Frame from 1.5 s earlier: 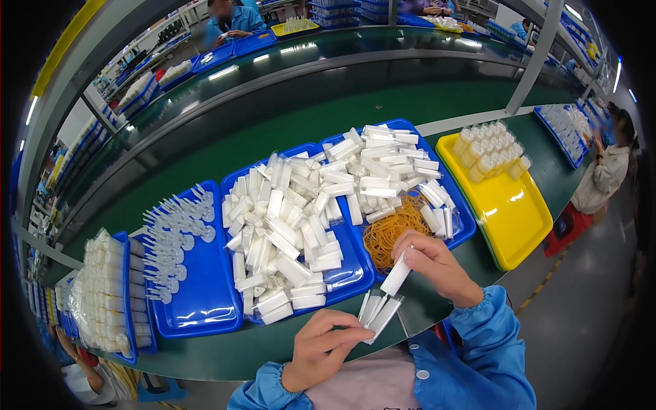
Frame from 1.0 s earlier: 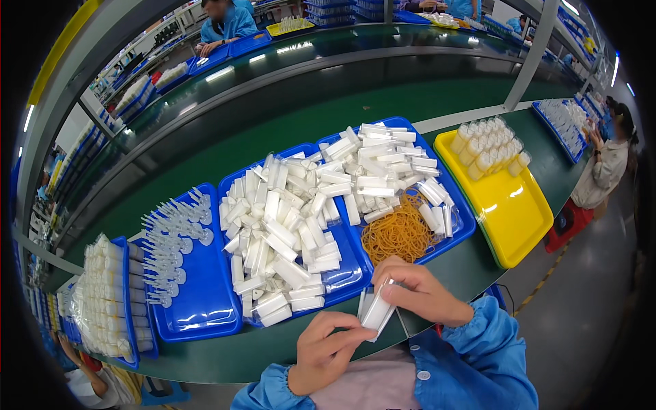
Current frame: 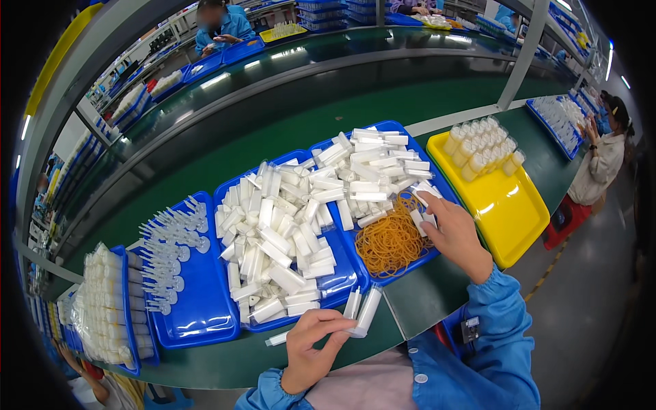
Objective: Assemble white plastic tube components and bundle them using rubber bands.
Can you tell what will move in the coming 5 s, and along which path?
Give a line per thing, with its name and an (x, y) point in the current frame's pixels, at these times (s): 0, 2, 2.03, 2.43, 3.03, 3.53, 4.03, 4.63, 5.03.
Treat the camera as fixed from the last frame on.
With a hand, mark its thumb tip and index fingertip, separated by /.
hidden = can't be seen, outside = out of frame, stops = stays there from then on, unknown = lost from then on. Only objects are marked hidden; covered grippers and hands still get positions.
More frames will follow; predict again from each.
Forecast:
white pronged holder with tubes: (362, 313) (380, 322) (379, 322) (352, 336) (295, 335) (332, 329) (307, 318) (339, 320) (327, 326)
orange rubber band: hidden (364, 301) (364, 301) (364, 301) (376, 302) (367, 318) (365, 324) (371, 314) (382, 321)
left hand: (349, 332)/(350, 322) (364, 357)/(374, 344) (365, 354)/(369, 340) (370, 360)/(369, 310) (331, 341)/(316, 327) (368, 332)/(344, 295) (336, 316)/(318, 279) (383, 332)/(356, 278) (360, 353)/(358, 296)
right hand: (428, 224)/(422, 194) (386, 309)/(384, 296) (386, 311)/(384, 297) (379, 332)/(377, 318) (384, 301)/(386, 299) (375, 318)/(375, 311) (393, 310)/(391, 314) (380, 318)/(376, 319) (447, 263)/(428, 303)

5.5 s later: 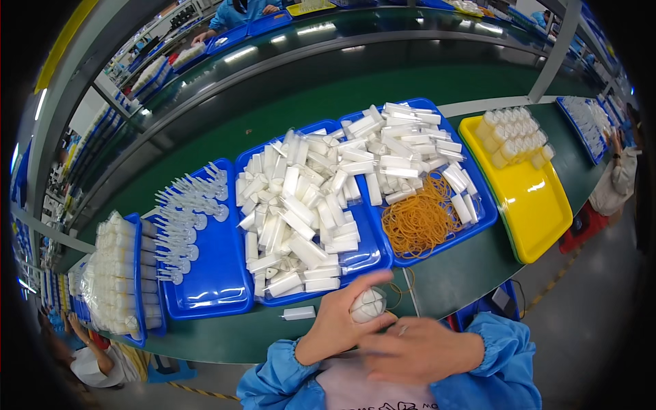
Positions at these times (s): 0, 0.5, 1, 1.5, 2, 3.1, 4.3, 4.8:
white pronged holder with tubes: (367, 306) (337, 316) (358, 321) (509, 221) (535, 157) stops
white pronged holder with tubes: hidden hidden hidden hidden hidden hidden (301, 315) (382, 325)
white plastic tube: (299, 313) (299, 313) (299, 313) (299, 313) (298, 314) (403, 343) (432, 279) (423, 294)
orange rubber band: (399, 313) (396, 322) (388, 321) hidden hidden hidden hidden hidden
left hand: (390, 320)/(385, 289) (346, 323)/(361, 306) (336, 309)/(355, 264) (318, 332)/(320, 320) (292, 322)/(283, 313) (384, 357)/(383, 340) (307, 333)/(291, 317) (371, 341)/(372, 332)
right hand: (380, 368)/(374, 354) (490, 322)/(474, 311) (392, 335)/(377, 288) (514, 235)/(524, 216) (536, 156)/(540, 144) (410, 351)/(394, 326) (424, 292)/(420, 269) (428, 289)/(419, 288)

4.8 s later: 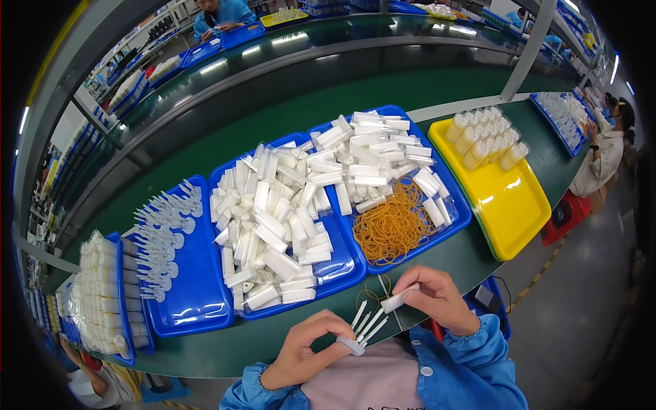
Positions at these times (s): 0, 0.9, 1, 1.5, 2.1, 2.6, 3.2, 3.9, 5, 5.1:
white pronged holder with tubes: (361, 331) (365, 332) (366, 331) (366, 312) (371, 320) (372, 321) (370, 326) (361, 305) (399, 323) (399, 323)
white plastic tube: (400, 298) (389, 323) (384, 329) (373, 309) (380, 319) (381, 323) (375, 334) hidden hidden hidden
white plastic tube: (434, 212) (434, 212) (434, 212) (437, 208) (418, 275) (408, 284) (403, 302) (369, 301) hidden hidden
white plastic tube: (444, 210) (444, 210) (444, 210) (444, 210) (444, 210) (444, 210) (444, 210) (448, 203) (420, 270) (420, 270)
left hand: (351, 347)/(352, 339) (357, 350)/(359, 339) (360, 348)/(360, 336) (360, 337)/(356, 327) (351, 344)/(365, 337) (357, 346)/(367, 342) (342, 348)/(367, 344) (349, 326)/(346, 314) (375, 340)/(381, 328) (374, 340)/(381, 328)
right hand: (405, 294)/(396, 293) (387, 322)/(384, 318) (382, 332)/(378, 326) (434, 215)/(440, 205) (422, 275)/(417, 261) (407, 291)/(402, 266) (400, 309)/(394, 295) (443, 211)/(442, 190) (441, 237)/(424, 209) (440, 240)/(421, 212)

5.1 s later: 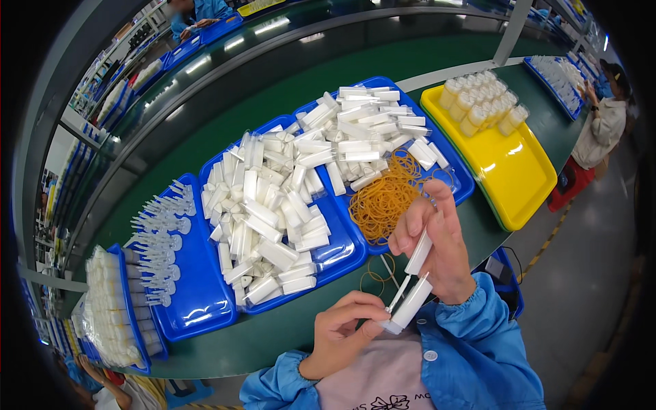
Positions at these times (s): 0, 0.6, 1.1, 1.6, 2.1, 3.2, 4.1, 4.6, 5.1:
white pronged holder with tubes: (406, 306) (396, 305) (389, 316) (388, 318) (388, 305) (384, 302) (389, 312) (378, 307) (306, 304)
white plastic tube: (420, 251) (411, 263) (415, 288) (416, 300) (389, 302) hidden hidden hidden hidden
white plastic tube: hidden (419, 157) (419, 157) (419, 157) (419, 157) (409, 254) (398, 289) (378, 315) hidden
left hand: (381, 327)/(387, 313) (373, 328)/(378, 317) (358, 347)/(388, 339) (373, 340)/(374, 321) (369, 318)/(365, 301) (362, 336)/(381, 325) (370, 347)/(391, 335) (373, 331)/(359, 306) (342, 315)/(330, 268)
right hand: (441, 216)/(419, 185) (424, 258)/(414, 236) (425, 287)/(416, 263) (429, 299)/(427, 275) (407, 297)/(398, 266) (419, 233)/(412, 236) (398, 271)/(401, 275) (384, 297)/(386, 292) (399, 281)/(399, 270)

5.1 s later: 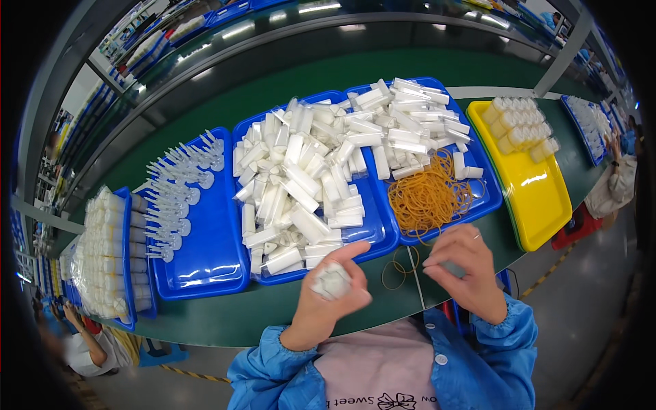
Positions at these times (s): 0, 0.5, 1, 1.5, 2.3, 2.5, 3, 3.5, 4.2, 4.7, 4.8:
white pronged holder with tubes: (332, 282) (349, 292) (397, 298) (323, 282) (389, 307) (483, 221) (541, 149) stops
white pronged holder with tubes: hidden hidden hidden hidden hidden hidden hidden (167, 218) (252, 265) (397, 294) (396, 293)
white plastic tube: (473, 173) (473, 173) (473, 173) (473, 173) (473, 173) (473, 173) (473, 173) (473, 173) (471, 193) (436, 253) (434, 255)
orange rubber band: (406, 259) (410, 257) (401, 278) (387, 305) hidden hidden hidden hidden hidden hidden hidden
left hand: (369, 298)/(362, 249) (383, 308)/(367, 258) (407, 304)/(395, 284) (330, 278)/(351, 266) (391, 289)/(382, 244) (320, 300)/(315, 232) (201, 220)/(192, 203) (185, 232)/(173, 222) (252, 278)/(242, 269) (383, 315)/(387, 300) (383, 314)/(386, 300)
right hand: (425, 275)/(429, 263) (421, 263)/(424, 260) (413, 311)/(414, 304) (427, 345)/(426, 334) (376, 316)/(370, 293) (474, 241)/(487, 216) (538, 151)/(542, 141) (521, 156)/(525, 140) (476, 198)/(467, 190) (440, 254)/(430, 248) (439, 256)/(429, 250)

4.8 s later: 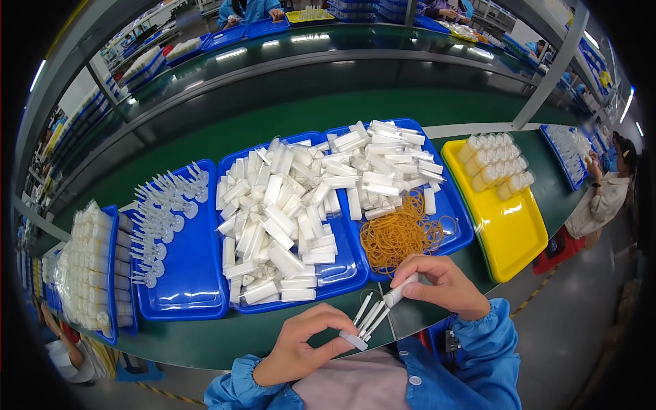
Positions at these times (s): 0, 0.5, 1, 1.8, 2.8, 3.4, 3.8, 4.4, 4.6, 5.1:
white pronged holder with tubes: (364, 325) (365, 333) (359, 332) (371, 322) (375, 309) (380, 313) (374, 315) (356, 302) (358, 302) (364, 308)
white plastic tube: (401, 290) (399, 308) (400, 318) (386, 324) (383, 309) (387, 314) hidden hidden hidden hidden
white plastic tube: (429, 202) (429, 202) (429, 202) (429, 202) (411, 262) (406, 278) (386, 311) (362, 298) (366, 300) hidden
white plastic tube: (380, 212) (380, 212) (380, 212) (380, 212) (380, 212) (380, 212) (380, 212) (391, 204) (411, 222) (388, 267)
left hand: (352, 344)/(354, 331) (352, 355)/(360, 341) (351, 351)/(351, 335) (364, 339)/(362, 324) (361, 334)/(369, 329) (361, 339)/(377, 329) (362, 329)/(362, 314) (343, 324)/(341, 314) (343, 324)/(345, 315) (343, 329)/(356, 318)
right hand: (404, 291)/(396, 286) (401, 314)/(393, 307) (399, 325)/(392, 315) (387, 332)/(379, 322) (414, 259)/(413, 229) (410, 277)/(410, 253) (385, 316)/(386, 292) (411, 198)/(415, 201) (431, 212)/(434, 207) (406, 249)/(402, 239)

